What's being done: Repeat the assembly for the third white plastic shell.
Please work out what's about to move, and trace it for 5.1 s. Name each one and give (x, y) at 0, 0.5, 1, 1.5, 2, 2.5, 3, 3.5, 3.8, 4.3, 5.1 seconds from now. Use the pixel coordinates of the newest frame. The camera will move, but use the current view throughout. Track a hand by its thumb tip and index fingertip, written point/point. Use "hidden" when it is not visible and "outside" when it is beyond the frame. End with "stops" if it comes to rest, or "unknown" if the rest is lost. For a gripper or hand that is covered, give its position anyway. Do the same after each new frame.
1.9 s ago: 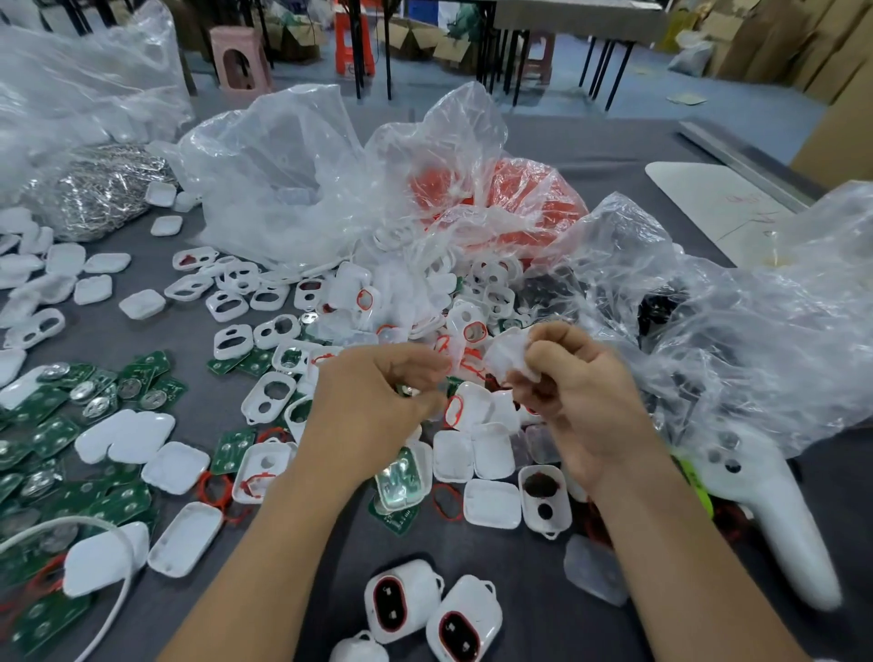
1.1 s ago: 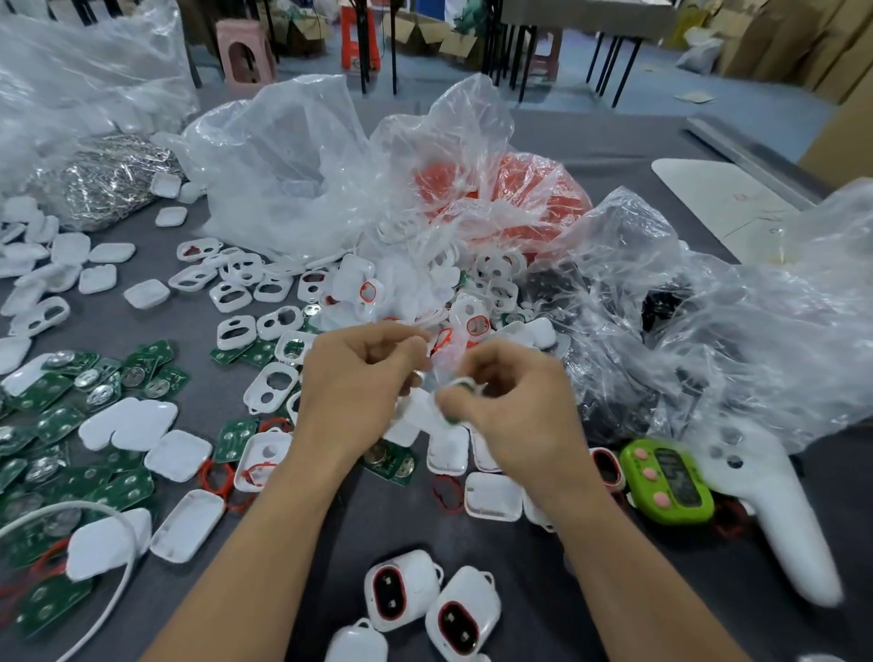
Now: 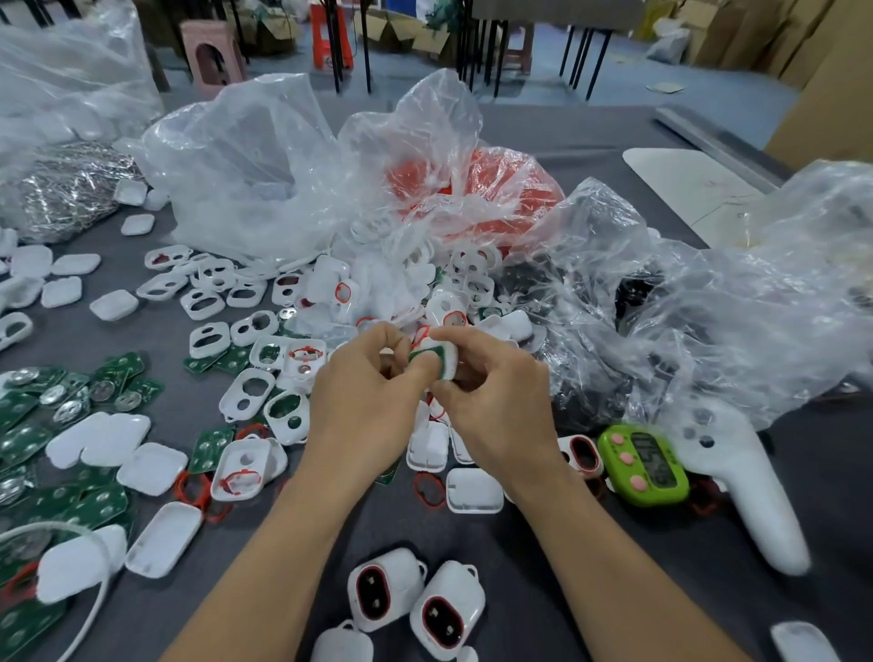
white front shell with two holes: hidden hidden hidden (322, 281) (426, 345) (384, 335) (393, 346) (397, 349) (404, 352) (425, 356) (423, 342)
black oval faceplate: hidden hidden hidden hidden hidden hidden hidden hidden hidden (472, 323) (431, 359)
white shell with green circuit board: (435, 359) (398, 414) stops
left hand: (430, 357)/(410, 371) (245, 326)/(258, 317) (251, 340)/(252, 326) (260, 321)/(264, 288) (423, 367)/(430, 332) (373, 332)/(410, 315) (377, 328)/(414, 328) (383, 329)/(419, 332) (390, 333)/(426, 334) (410, 346)/(431, 353) (413, 346)/(433, 337)
right hand: (431, 377)/(431, 331) (408, 334)/(385, 310) (297, 291)/(279, 282) (353, 271)/(319, 256) (413, 361)/(406, 353) (618, 310)/(610, 314) (603, 312)/(587, 310) (599, 325)/(578, 330) (613, 310)/(590, 312) (480, 334)/(497, 309) (443, 367)/(439, 354)

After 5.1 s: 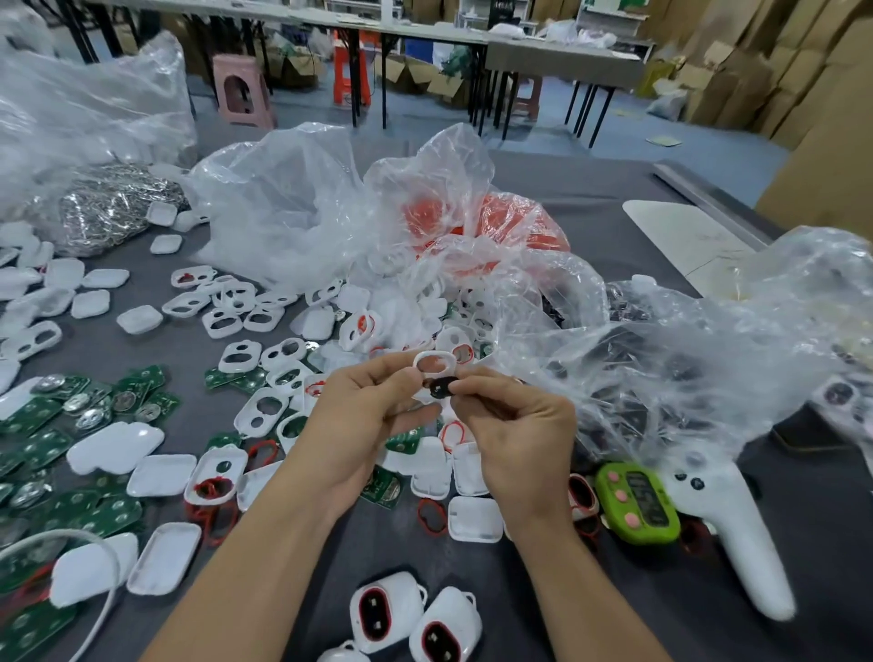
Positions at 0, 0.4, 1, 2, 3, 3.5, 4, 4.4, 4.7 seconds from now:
white front shell with two holes: (434, 371) (440, 375) (442, 391) (390, 379) (410, 382) (409, 377) (428, 399) (455, 395) (437, 391)
black oval faceplate: (441, 388) (445, 384) (440, 392) hidden (336, 533) hidden hidden hidden hidden
red oval ring: (453, 435) (453, 435) (453, 435) (453, 435) (473, 435) (483, 427) (431, 393) hidden hidden
left hand: (425, 375)/(444, 368) (427, 380)/(437, 355) (433, 400)/(461, 381) (397, 375)/(405, 353) (399, 368)/(414, 354) (403, 356)/(416, 339) (427, 368)/(441, 352) (460, 379)/(465, 359) (465, 382)/(453, 360)
right hand: (451, 396)/(449, 384) (456, 388)/(456, 364) (445, 392)/(459, 393) (475, 400)/(458, 389) (471, 426)/(462, 421) (473, 418)/(473, 419) (430, 401)/(437, 395) (447, 394)/(444, 380) (447, 389)/(445, 375)

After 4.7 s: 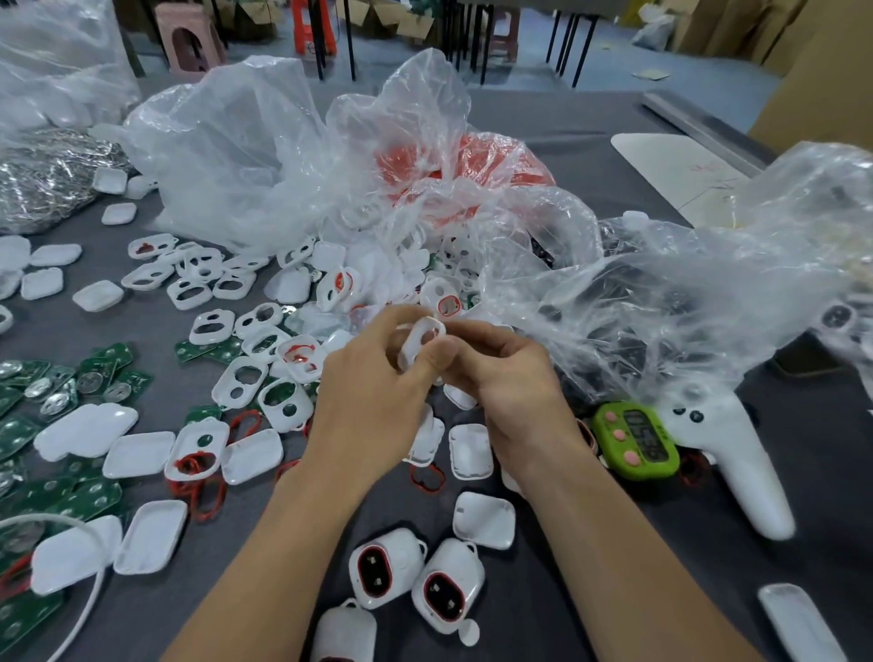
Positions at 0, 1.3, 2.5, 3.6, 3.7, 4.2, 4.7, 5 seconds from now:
white front shell with two holes: (421, 344) (424, 347) (425, 352) (405, 350) (409, 350) (426, 368) (424, 409) (412, 411)
red oval ring: hidden hidden (434, 341) (424, 345) (431, 344) (431, 350) (432, 391) (420, 397)
left hand: (450, 330)/(436, 309) (435, 357)/(435, 325) (415, 328)/(444, 330) (404, 330)/(422, 331) (404, 331)/(428, 328) (421, 334)/(452, 343) (428, 365)/(468, 392) (425, 375)/(453, 408)
right hand: (432, 341)/(429, 327) (430, 345)/(432, 333) (451, 329)/(438, 322) (437, 351)/(424, 339) (433, 361)/(428, 339) (436, 354)/(429, 327) (429, 417)/(420, 352) (414, 417)/(407, 376)

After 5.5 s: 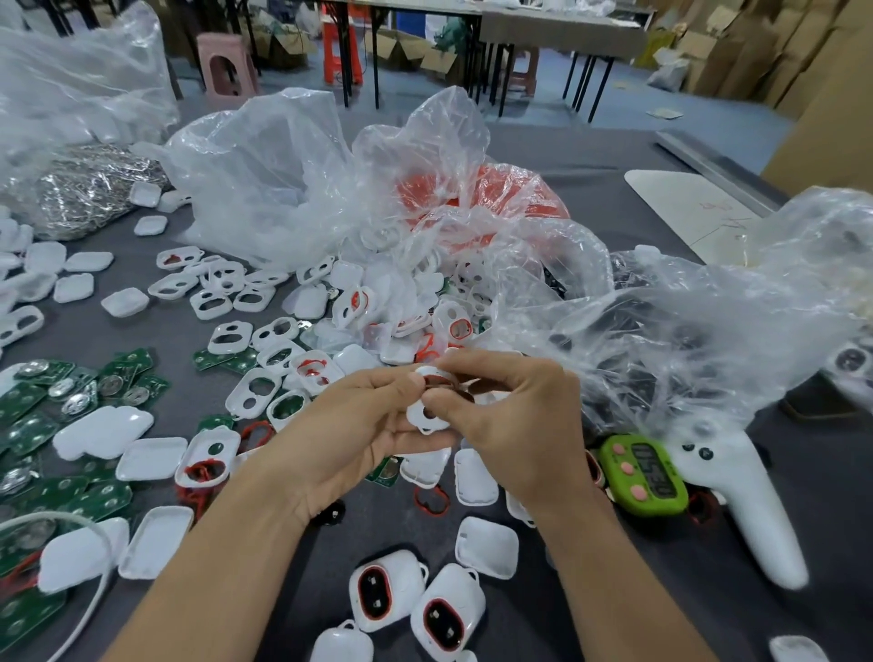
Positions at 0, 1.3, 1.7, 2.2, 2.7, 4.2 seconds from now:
white front shell with two holes: (430, 400) (444, 378) (442, 370) (446, 369) (439, 383) (440, 387)
red oval ring: (439, 384) (452, 373) (449, 370) (455, 371) (442, 368) (448, 375)
left hand: (427, 372)/(461, 378) (444, 380)/(457, 350) (447, 383)/(449, 343) (451, 390)/(456, 341) (441, 364)/(462, 350) (427, 385)/(458, 370)
right hand: (427, 394)/(435, 349) (462, 368)/(453, 362) (460, 368)/(454, 362) (463, 368)/(456, 357) (449, 362)/(455, 358) (445, 383)/(449, 353)

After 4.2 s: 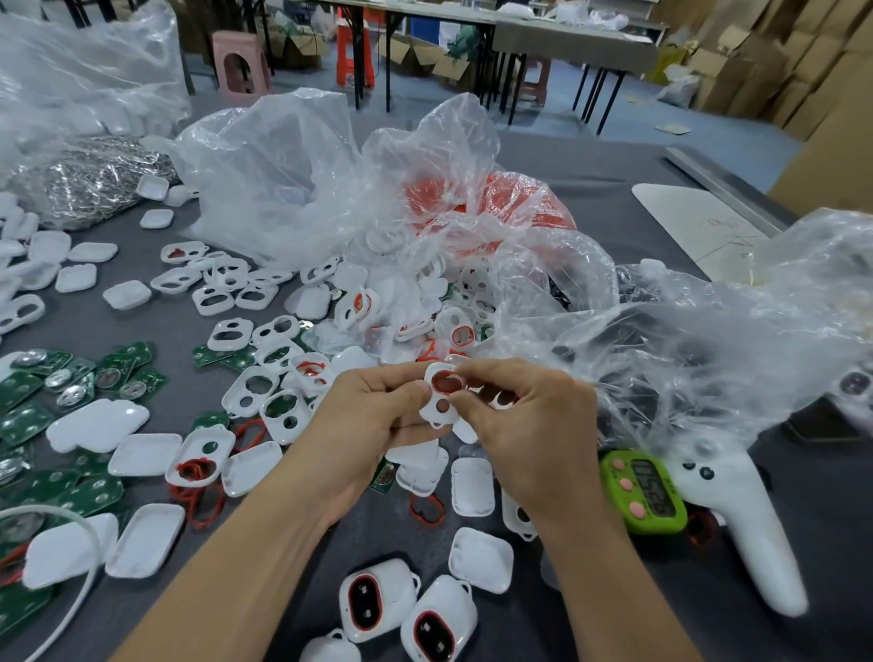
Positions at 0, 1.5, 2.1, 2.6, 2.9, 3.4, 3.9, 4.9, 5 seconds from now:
white front shell with two holes: (441, 394) (432, 397) (433, 399) (438, 407) (437, 410) (434, 407) (433, 416) (438, 391) (433, 392)
left hand: (427, 391)/(459, 378) (430, 393)/(446, 388) (430, 401)/(446, 393) (432, 391)/(448, 398) (436, 401)/(441, 407) (429, 398)/(443, 408) (442, 402)/(449, 403) (440, 396)/(458, 370) (434, 398)/(452, 375)
right hand: (445, 391)/(451, 360) (436, 392)/(433, 365) (442, 394)/(438, 372) (450, 401)/(442, 395) (450, 403)/(438, 398) (442, 403)/(426, 362) (440, 412)/(430, 374) (454, 382)/(446, 363) (445, 389)/(437, 367)

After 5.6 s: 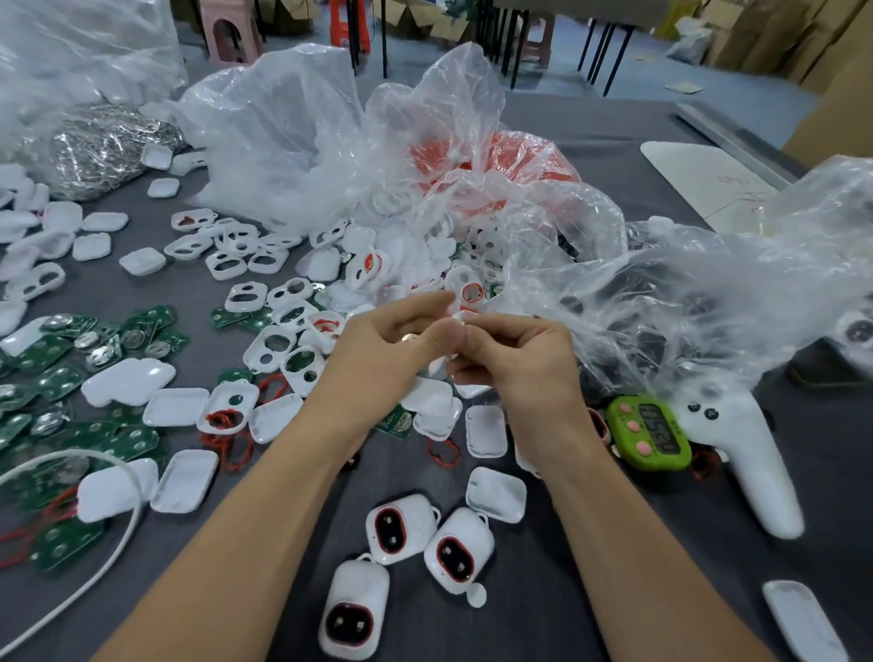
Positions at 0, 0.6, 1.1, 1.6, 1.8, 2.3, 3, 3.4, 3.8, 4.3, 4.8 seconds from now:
white front shell with two holes: (450, 338) (330, 303) (396, 322) (433, 344) (441, 341) (423, 324) (447, 336) (451, 341) (451, 338) (447, 342) (433, 342)
black oval faceplate: (351, 460) (348, 455) (463, 327) (444, 344) (441, 339) (433, 327) (448, 335) (450, 340) (450, 339) (446, 337) (437, 334)
red oval ring: (395, 314) (346, 298) (394, 313) hidden hidden hidden hidden hidden hidden hidden hidden
left hand: (465, 327)/(462, 302) (332, 289)/(337, 284) (395, 325)/(391, 283) (432, 346)/(446, 324) (444, 358)/(461, 322) (425, 323)/(434, 308) (440, 336)/(460, 322) (443, 349)/(467, 329) (438, 339)/(469, 319) (450, 342)/(468, 317) (431, 322)/(451, 323)
right hand: (449, 331)/(448, 325) (322, 469)/(326, 446) (467, 326)/(463, 321) (452, 350)/(441, 348) (455, 338)/(446, 338) (430, 341)/(441, 324) (449, 347)/(450, 334) (452, 354)/(451, 342) (453, 338)/(456, 333) (457, 344)/(452, 337) (448, 338)/(442, 325)

